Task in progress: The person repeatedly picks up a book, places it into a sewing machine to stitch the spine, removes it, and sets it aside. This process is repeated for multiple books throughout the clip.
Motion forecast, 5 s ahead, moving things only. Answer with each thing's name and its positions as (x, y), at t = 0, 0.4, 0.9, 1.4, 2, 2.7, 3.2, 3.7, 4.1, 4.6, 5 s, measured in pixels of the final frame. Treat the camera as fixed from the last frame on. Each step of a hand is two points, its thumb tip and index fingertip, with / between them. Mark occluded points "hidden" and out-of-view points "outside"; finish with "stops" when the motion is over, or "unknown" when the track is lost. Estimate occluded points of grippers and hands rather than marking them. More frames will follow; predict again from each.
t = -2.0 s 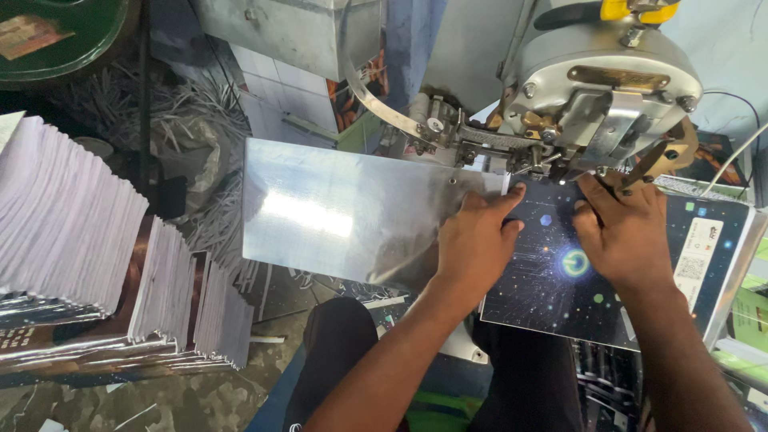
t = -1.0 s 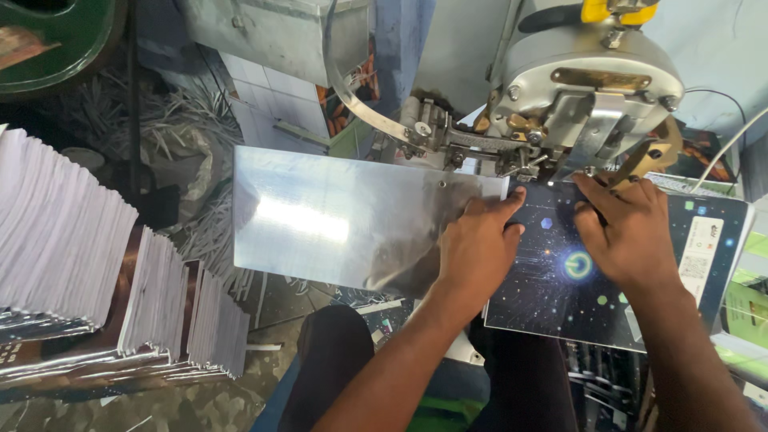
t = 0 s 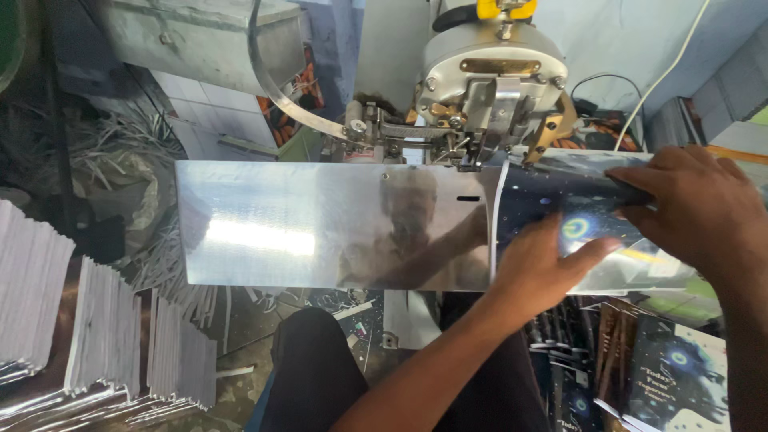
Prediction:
dark blue notebook with futuristic face cover: (600, 222) (657, 213) (706, 218) (631, 242) (650, 252) outside (764, 379) (676, 367) stops
left hand: (615, 247)/(586, 234) (701, 218)/(705, 247) (650, 198)/(656, 216) (563, 212)/(568, 220) (558, 207)/(565, 215) (535, 234)/(535, 226) (534, 238)/(536, 227) (532, 243)/(537, 233) (533, 241)/(537, 229) (506, 241)/(511, 222) (424, 213)/(425, 199)
right hand: (625, 215)/(622, 174) (727, 219)/(718, 198) (631, 264)/(661, 215) (650, 302)/(715, 305) (649, 329)/(650, 307) (754, 411)/outside (746, 421)/(751, 416) outside (742, 375)/outside (691, 245)/(714, 228) (552, 231)/(559, 204)

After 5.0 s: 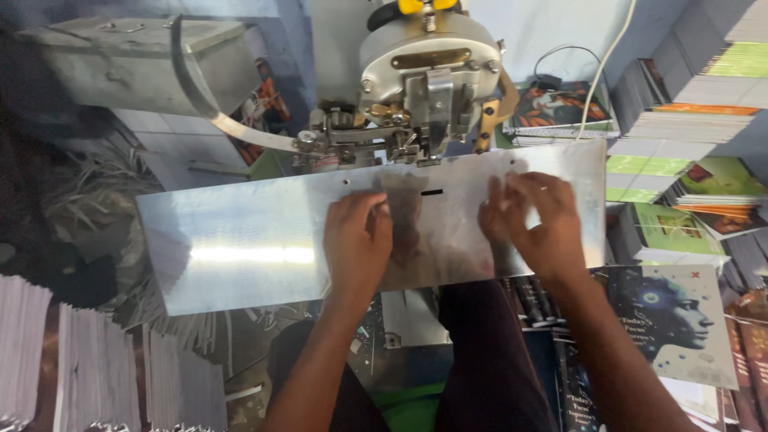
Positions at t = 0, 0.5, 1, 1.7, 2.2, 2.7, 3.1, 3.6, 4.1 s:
left hand: (383, 210)/(381, 196) (310, 218)/(300, 198) (293, 235)/(278, 204) (126, 325)/(106, 281) outside outside outside outside (117, 360)/(90, 345)
right hand: (511, 206)/(512, 179) (396, 216)/(385, 187) (306, 210)/(290, 175) (280, 217)/(280, 167) (282, 220)/(285, 171) (281, 224)/(284, 174) (281, 227)/(281, 176) (65, 293)/(78, 307) (135, 297)/(127, 283)

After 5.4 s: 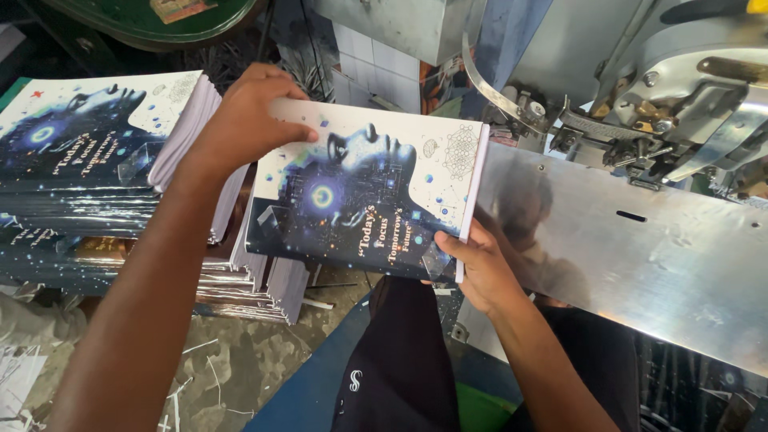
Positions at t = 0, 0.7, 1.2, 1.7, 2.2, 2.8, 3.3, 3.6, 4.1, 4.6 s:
dark blue notebook with futuristic face cover: (366, 190) (371, 180) (343, 178) (319, 168) (338, 143) (382, 177) (397, 180) (400, 180) (404, 183) (408, 186)
left hand: (309, 137)/(303, 104) (271, 180)/(285, 168) (265, 211)/(266, 185) (229, 200)/(234, 170) (201, 79)/(246, 119) (286, 105)/(300, 108) (318, 113)/(314, 115) (324, 117)/(318, 119) (331, 119)/(322, 119) (338, 121)/(331, 117)
right hand: (441, 236)/(434, 211) (450, 234)/(441, 209) (437, 224)/(426, 199) (423, 259)/(416, 230) (430, 208)/(426, 185) (466, 168)/(458, 165) (474, 154)/(470, 159) (479, 162)/(484, 183) (480, 161)/(485, 179) (484, 164)/(489, 185)

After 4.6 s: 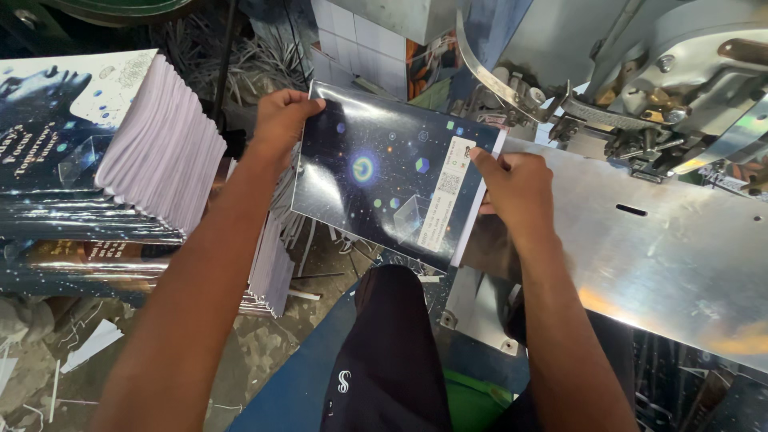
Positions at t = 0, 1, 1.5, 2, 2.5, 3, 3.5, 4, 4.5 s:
dark blue notebook with futuristic face cover: (394, 174) (401, 177) (445, 191) (487, 202) (526, 209) (527, 206) (529, 208) (528, 210) (537, 214)
left hand: (321, 102)/(314, 98) (335, 99)/(335, 82) (376, 111)/(374, 95) (414, 118)/(411, 100) (452, 121)/(450, 102) (454, 121)/(453, 103) (457, 124)/(457, 105) (457, 124)/(457, 105) (468, 142)/(470, 108)
right hand: (473, 152)/(477, 174) (491, 153)/(495, 172) (540, 164)/(554, 189) (592, 172)/(601, 198) (638, 185)/(658, 214) (638, 186)/(673, 155) (644, 195)/(672, 168) (643, 197)/(670, 167) (657, 202)/(684, 177)

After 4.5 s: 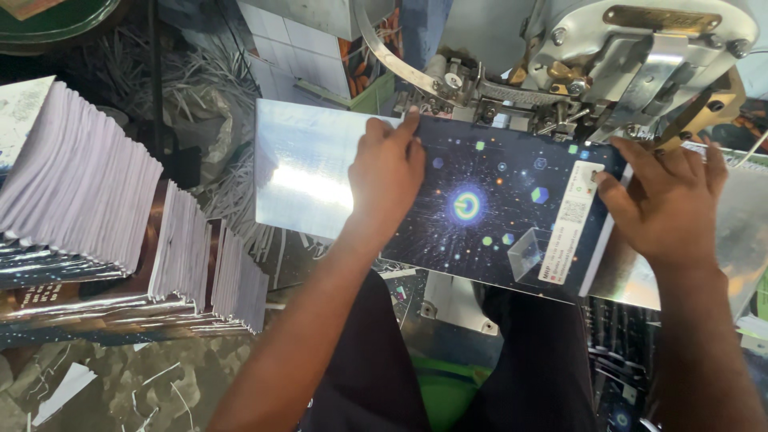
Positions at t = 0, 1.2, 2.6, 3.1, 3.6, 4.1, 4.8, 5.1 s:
dark blue notebook with futuristic face cover: (494, 209) (540, 216) (623, 232) (634, 234) (635, 234) (679, 236) outside outside
left hand: (418, 145)/(415, 111) (456, 157)/(455, 120) (539, 179)/(538, 148) (548, 184)/(549, 151) (546, 192)/(546, 147) (609, 252)/(595, 218) outside outside
right hand: (604, 184)/(625, 156) (657, 190)/(691, 164) (627, 186)/(640, 156) (643, 194)/(652, 164) (644, 198)/(653, 149) (695, 214)/(713, 137) outside outside

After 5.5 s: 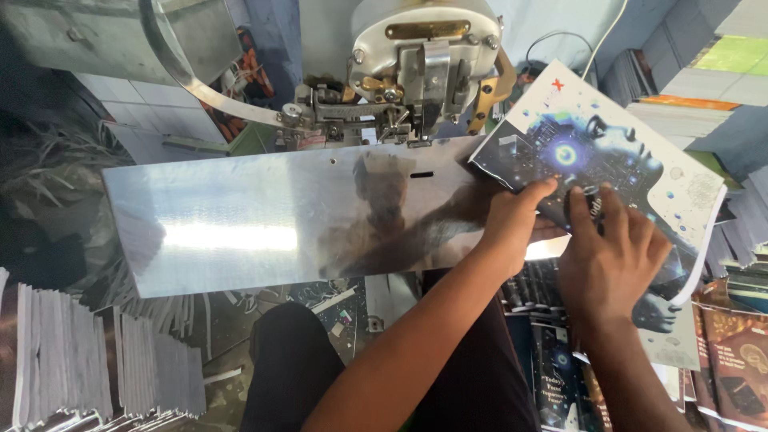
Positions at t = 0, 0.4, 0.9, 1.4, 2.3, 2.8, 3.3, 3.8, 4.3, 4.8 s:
dark blue notebook with futuristic face cover: (600, 180) (584, 172) (598, 185) (719, 205) (718, 360) (721, 331) (742, 378) stops
left hand: (551, 183)/(561, 185) (523, 178)/(531, 181) (512, 171)/(518, 178) (522, 185)/(523, 192) (521, 198)/(521, 200) (520, 203)/(517, 206) (519, 203)/(517, 208) (484, 213)/(488, 203) (373, 212)/(373, 202) (292, 213)/(278, 190)
right hand: (589, 223)/(579, 199) (570, 250)/(596, 213) (619, 270)/(604, 242) (664, 297)/(680, 269) (674, 379)/(676, 379) (672, 352)/(674, 352) (665, 347)/(690, 347) (689, 252)/(721, 234) (566, 212)/(576, 184) (436, 208)/(429, 179)

